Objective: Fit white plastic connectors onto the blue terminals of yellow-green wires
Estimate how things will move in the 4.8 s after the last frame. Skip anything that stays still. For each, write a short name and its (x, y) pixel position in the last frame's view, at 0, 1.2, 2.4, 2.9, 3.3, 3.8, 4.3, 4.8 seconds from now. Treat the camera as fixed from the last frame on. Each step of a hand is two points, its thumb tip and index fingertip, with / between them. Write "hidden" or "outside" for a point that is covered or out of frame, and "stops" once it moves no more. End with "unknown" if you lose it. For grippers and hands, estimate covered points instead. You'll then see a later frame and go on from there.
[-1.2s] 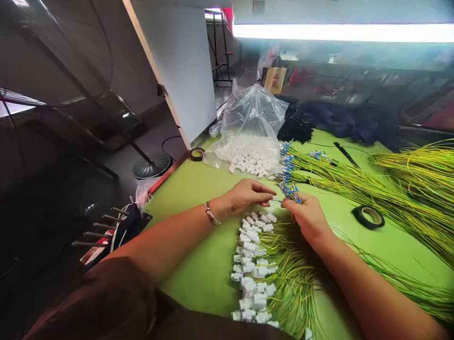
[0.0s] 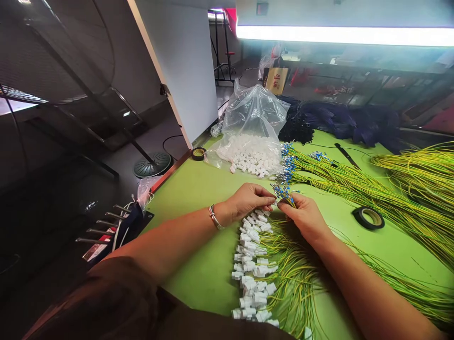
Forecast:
white plastic connector: (274, 205) (274, 196) (272, 201) (270, 197) (267, 199) (272, 205) hidden hidden
left hand: (280, 201)/(275, 201) (275, 198)/(276, 197) (279, 194)/(272, 202) (275, 191)/(270, 200) (268, 197)/(270, 201) (276, 205)/(268, 211) (261, 183)/(261, 184) (261, 188)/(266, 188)
right hand: (278, 204)/(280, 207) (284, 204)/(288, 208) (282, 201)/(286, 207) (278, 201)/(280, 206) (278, 204)/(276, 204) (282, 194)/(283, 199) stops

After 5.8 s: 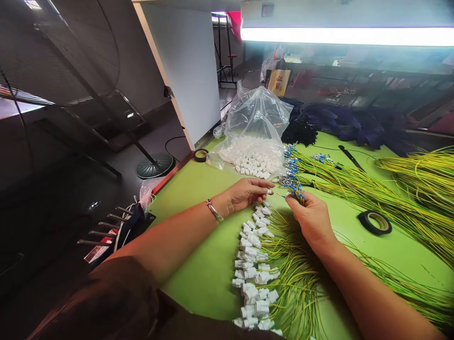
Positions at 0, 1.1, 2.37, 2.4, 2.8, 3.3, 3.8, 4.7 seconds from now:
bunch of yellow-green wires with blue terminals: (297, 192) (292, 196) (291, 195) (292, 193) (291, 192) (295, 194) (293, 197) (289, 200)
white plastic connector: (270, 191) (272, 197) (271, 207) (270, 208) hidden hidden hidden hidden
white plastic connector: hidden hidden hidden hidden hidden (262, 188) (263, 187) (271, 194)
left hand: (270, 194)/(274, 188) (274, 195)/(273, 192) (276, 207)/(273, 205) (274, 209)/(272, 207) (251, 174)/(257, 171) (252, 177)/(258, 176) (266, 185)/(267, 186) (273, 191)/(271, 195)
right hand: (287, 197)/(288, 203) (284, 200)/(286, 207) (283, 199)/(285, 207) (283, 198)/(285, 205) (283, 197)/(286, 193) (284, 198)/(287, 201) (281, 200)/(284, 206) (279, 202)/(283, 210)

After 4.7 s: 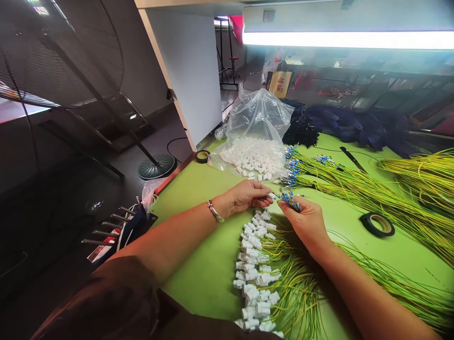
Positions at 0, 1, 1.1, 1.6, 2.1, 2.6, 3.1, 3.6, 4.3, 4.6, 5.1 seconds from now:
bunch of yellow-green wires with blue terminals: (290, 201) (286, 205) (286, 205) (291, 194) (289, 197) (290, 200) (290, 200) (289, 201) (295, 193) (287, 194) (287, 197)
white plastic connector: (272, 195) (272, 203) (273, 203) (266, 205) (264, 208) hidden hidden hidden hidden hidden hidden
white plastic connector: hidden hidden hidden hidden (258, 177) (272, 197) (272, 196) (277, 200) (266, 228) hidden hidden
left hand: (274, 192)/(272, 196) (278, 200)/(273, 204) (279, 200)/(275, 204) (265, 202)/(259, 206) (253, 183)/(261, 181) (276, 194)/(274, 194) (276, 195)/(270, 194) (282, 198)/(273, 199) (267, 225)/(265, 222) (247, 169)/(245, 171) (251, 181)/(258, 181)
right hand: (280, 203)/(285, 212) (276, 208)/(276, 213) (276, 207)/(275, 211) (283, 200)/(284, 202) (281, 202)/(286, 209) (281, 206)/(282, 207) (283, 206)/(284, 210) (282, 206)/(287, 213) (286, 200)/(285, 203) (281, 202)/(284, 205) (281, 202)/(282, 204)

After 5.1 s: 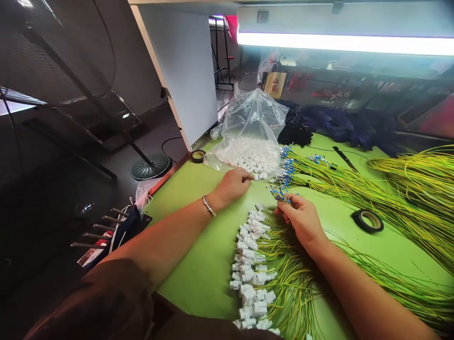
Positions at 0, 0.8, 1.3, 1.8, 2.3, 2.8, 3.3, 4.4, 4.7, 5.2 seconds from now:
bunch of yellow-green wires with blue terminals: (282, 195) (290, 196) (285, 197) (283, 198) (283, 197) (284, 196) (281, 196) (289, 190) stops
white plastic connector: (253, 177) (266, 194) (271, 203) (267, 194) (270, 198) (274, 201) (274, 204) (268, 226) hidden hidden
left hand: (246, 181)/(253, 180) (270, 196)/(269, 192) (272, 204)/(275, 197) (267, 196)/(271, 188) (271, 201)/(268, 194) (277, 202)/(271, 198) (277, 209)/(271, 202) (268, 228)/(271, 224) (239, 169)/(243, 170) (252, 178)/(255, 181)
right hand: (276, 201)/(276, 203) (280, 200)/(282, 208) (277, 203)/(286, 212) (277, 204)/(280, 212) (277, 205)/(283, 213) (276, 204)/(284, 213) (278, 207)/(282, 213) (282, 198)/(283, 202) (279, 199)/(283, 199) (282, 203)/(287, 207)

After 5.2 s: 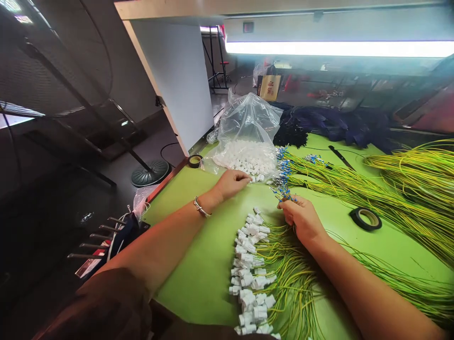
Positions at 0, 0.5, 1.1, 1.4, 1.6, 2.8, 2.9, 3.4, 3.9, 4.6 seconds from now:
white plastic connector: (250, 179) (267, 200) (269, 209) (269, 205) (265, 197) (271, 205) (272, 206) (264, 225) hidden hidden
white plastic connector: hidden hidden hidden hidden hidden hidden hidden hidden (254, 184) (264, 194)
left hand: (250, 181)/(252, 183) (274, 200)/(268, 205) (274, 204)/(270, 210) (272, 201)/(270, 205) (270, 195)/(268, 200) (276, 205)/(271, 204) (277, 207)/(272, 205) (264, 223)/(267, 223) (254, 186)/(256, 184) (267, 195)/(267, 188)
right hand: (280, 205)/(285, 209) (278, 211)/(284, 214) (277, 210)/(283, 213) (279, 207)/(281, 210) (280, 207)/(281, 210) (277, 209)/(283, 216) (276, 211)/(281, 216) (279, 199)/(280, 197) (275, 200)/(277, 201) (278, 204)/(284, 208)

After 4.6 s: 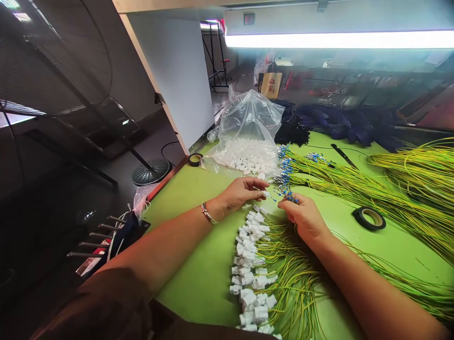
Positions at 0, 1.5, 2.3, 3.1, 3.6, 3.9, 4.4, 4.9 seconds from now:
bunch of yellow-green wires with blue terminals: (289, 195) (284, 195) (287, 197) (288, 197) (283, 200) (285, 199) (288, 197) (280, 203)
white plastic connector: (265, 194) (259, 206) (254, 209) hidden hidden hidden hidden hidden
white plastic connector: hidden hidden (247, 175) (266, 194) (266, 194) (259, 189) (266, 196) (268, 199)
left hand: (268, 194)/(268, 187) (259, 208)/(262, 205) (241, 179)/(248, 178) (268, 196)/(266, 189) (268, 196)/(267, 190) (263, 189)/(262, 178) (269, 196)/(268, 193) (271, 198)/(267, 196)

